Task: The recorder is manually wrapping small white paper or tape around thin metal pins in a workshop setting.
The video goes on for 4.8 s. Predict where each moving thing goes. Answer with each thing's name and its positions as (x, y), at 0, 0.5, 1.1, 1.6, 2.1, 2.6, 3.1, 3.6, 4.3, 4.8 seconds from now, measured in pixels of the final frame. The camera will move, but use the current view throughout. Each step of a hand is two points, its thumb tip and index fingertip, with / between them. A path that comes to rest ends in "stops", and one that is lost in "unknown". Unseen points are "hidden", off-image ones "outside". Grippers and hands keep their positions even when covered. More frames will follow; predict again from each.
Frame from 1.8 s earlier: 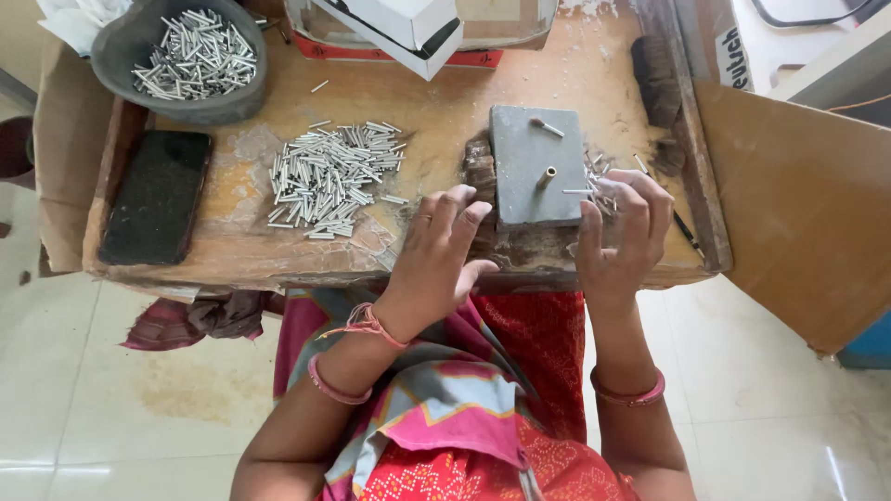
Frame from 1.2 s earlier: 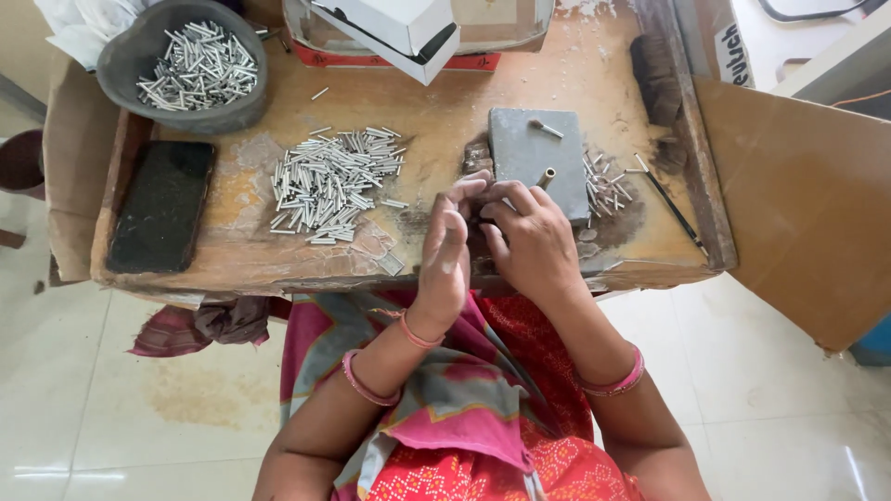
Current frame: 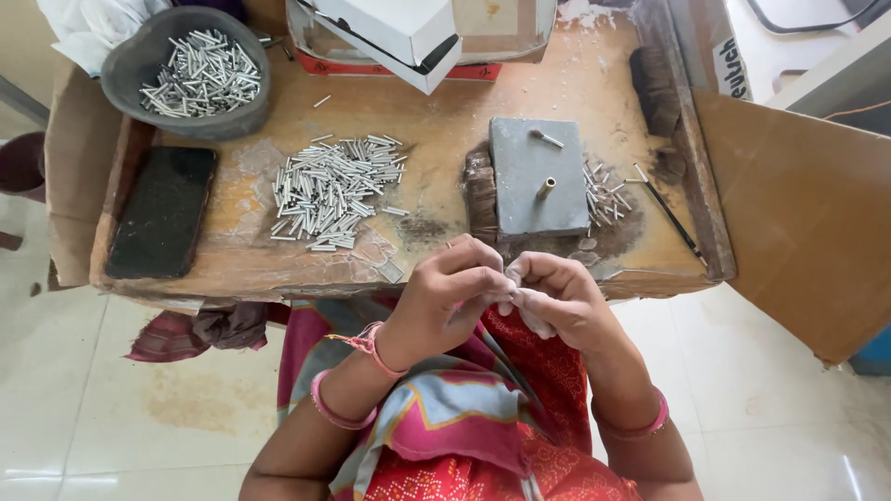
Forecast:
small white pin: hidden hidden hidden hidden hidden (509, 288) (509, 297) (504, 291) (517, 302) (524, 301)
left hand: (500, 294)/(506, 288) (497, 287)/(492, 285) (396, 212)/(398, 205) (488, 271)/(497, 261) (490, 299)/(497, 279) (505, 298)/(495, 289) (506, 303)/(492, 300) (503, 305)/(492, 298) (511, 300)/(502, 303) (515, 296)/(504, 303)
right hand: (519, 294)/(517, 287) (502, 295)/(513, 277) (504, 270)/(508, 263) (519, 271)/(512, 267) (516, 291)/(507, 279) (539, 299)/(535, 289) (527, 303)/(524, 293) (516, 299)/(517, 284) (528, 304)/(530, 296) (532, 302)/(543, 296)

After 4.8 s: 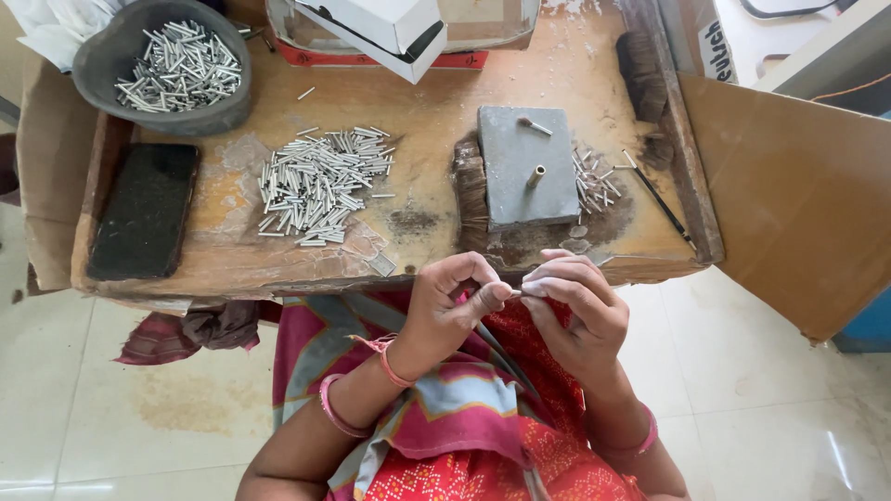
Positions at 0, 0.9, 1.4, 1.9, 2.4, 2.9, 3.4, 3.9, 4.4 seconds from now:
small white pin: (517, 292) (518, 266) hidden hidden hidden hidden hidden hidden hidden
left hand: (507, 288)/(497, 295) (516, 271)/(502, 277) (478, 167)/(471, 134) (454, 127)/(469, 123) (458, 193)/(461, 183) (469, 203)/(469, 194) (496, 252)/(506, 250) (499, 268)/(499, 266) (396, 210)/(404, 197)
right hand: (525, 293)/(535, 287) (525, 275)/(530, 269) (514, 222)/(533, 202) (483, 207)/(483, 194) (479, 199)/(481, 192) (501, 191)/(502, 182) (516, 279)/(516, 272) (511, 276)/(518, 268) (506, 271)/(511, 263)

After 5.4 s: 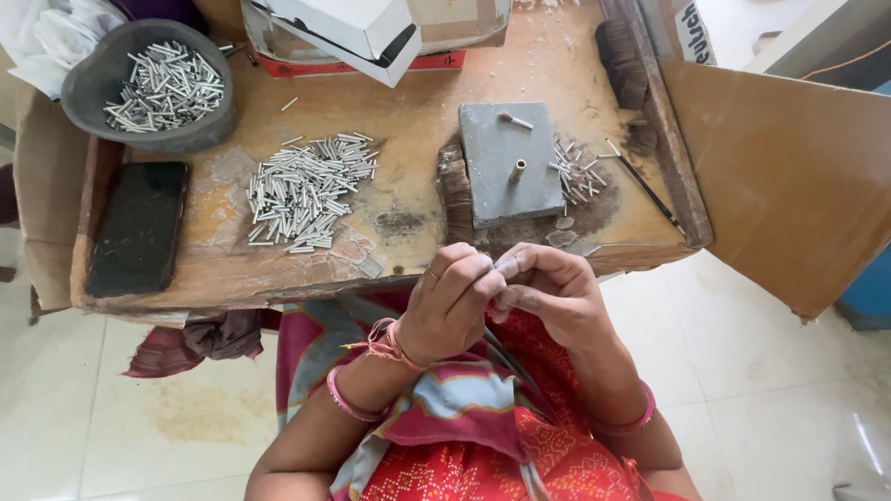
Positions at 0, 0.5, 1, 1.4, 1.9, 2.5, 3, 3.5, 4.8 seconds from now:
small white pin: hidden (506, 279) (502, 279) (501, 278) (508, 286) (509, 287) (508, 288) (509, 223) (527, 171)
left hand: (492, 290)/(498, 274) (501, 285)/(489, 279) (498, 285)/(488, 280) (499, 288)/(486, 281) (500, 284)/(496, 285) (504, 289)/(494, 287) (507, 287)/(490, 287) (503, 220)/(495, 228) (440, 197)/(442, 181)
right hand: (515, 290)/(507, 274) (531, 283)/(528, 274) (520, 282)/(523, 278) (515, 288)/(513, 279) (514, 290)/(521, 271) (518, 286)/(527, 281) (519, 289)/(524, 280) (518, 228)/(521, 226) (457, 190)/(458, 185)

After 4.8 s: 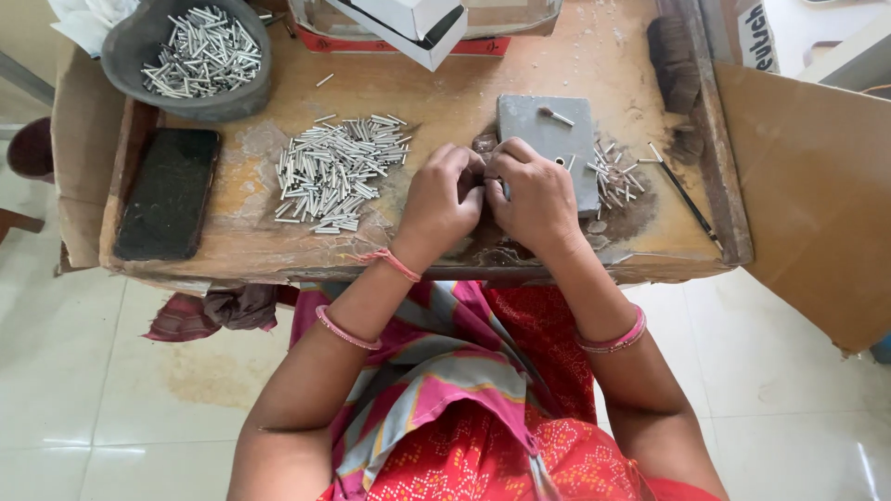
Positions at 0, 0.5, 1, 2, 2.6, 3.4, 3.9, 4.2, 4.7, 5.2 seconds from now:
left hand: (471, 185)/(475, 169) (484, 203)/(489, 175) (507, 239)/(506, 238) (409, 182)/(412, 177) (427, 267)/(435, 252) (431, 230)/(440, 213) (504, 269)/(511, 257) (500, 283)/(513, 267) (509, 289)/(500, 282) (513, 294)/(499, 289)
right hand: (490, 180)/(491, 175) (518, 195)/(515, 193) (522, 252)/(531, 227) (516, 247)/(525, 241) (523, 249)/(527, 242) (519, 250)/(528, 245) (532, 265)/(525, 263) (523, 285)/(515, 269) (539, 289)/(539, 281) (539, 293)/(538, 282)

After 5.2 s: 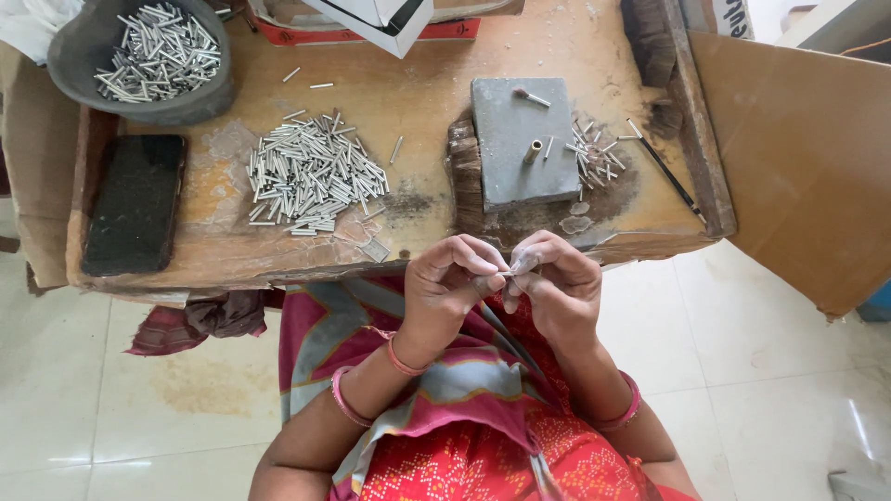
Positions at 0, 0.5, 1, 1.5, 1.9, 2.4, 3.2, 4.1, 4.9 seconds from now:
small white pin: (505, 274) (502, 270) (513, 274) (525, 271) (530, 276) (527, 266) hidden (566, 171) (566, 171)
left hand: (501, 279)/(486, 275) (501, 278)/(488, 273) (502, 276)/(494, 276) (517, 277)/(505, 270) (521, 274)/(510, 279) (522, 264)/(509, 270) (478, 174)/(454, 132) (461, 169)/(459, 161) (485, 225)/(484, 220)
right hand: (528, 276)/(525, 265) (513, 276)/(516, 260) (524, 276)/(527, 261) (535, 271)/(543, 265) (531, 279)/(543, 275) (529, 270)/(541, 263) (533, 180)/(535, 173) (478, 161)/(480, 151) (498, 270)/(508, 250)

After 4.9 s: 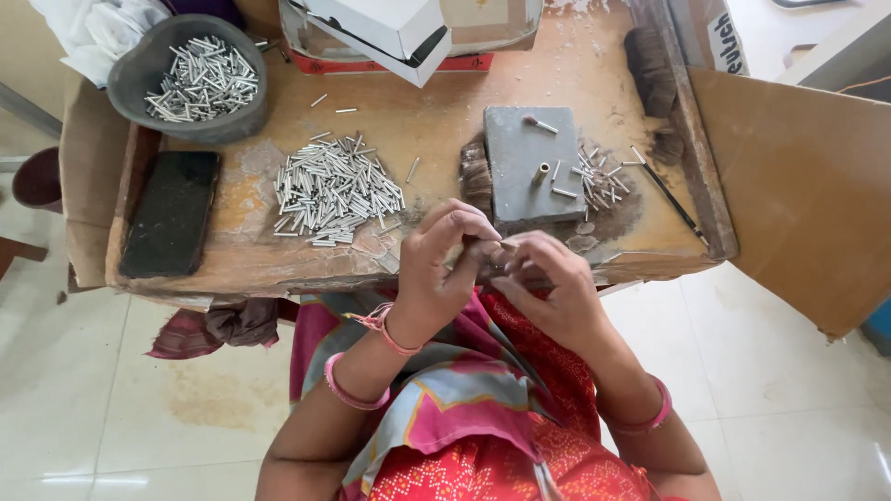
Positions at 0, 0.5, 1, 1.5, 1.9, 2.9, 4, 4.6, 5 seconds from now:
small white pin: (345, 110) (345, 110) (345, 110) (345, 110) (345, 110) hidden hidden hidden (517, 274)
left hand: (489, 238)/(487, 233) (481, 252)/(482, 247) (451, 235)/(445, 238) (440, 207)/(443, 195) (416, 193)/(417, 173) (338, 106)/(337, 96) (500, 261)/(505, 248) (502, 288)/(516, 273) (512, 280)/(500, 277)
right hand: (501, 282)/(511, 263) (519, 253)/(525, 247) (484, 245)/(483, 217) (499, 248)/(501, 239) (501, 247)/(504, 238) (506, 246)/(509, 240) (532, 251)/(523, 252) (529, 284)/(527, 269) (543, 276)/(537, 268)

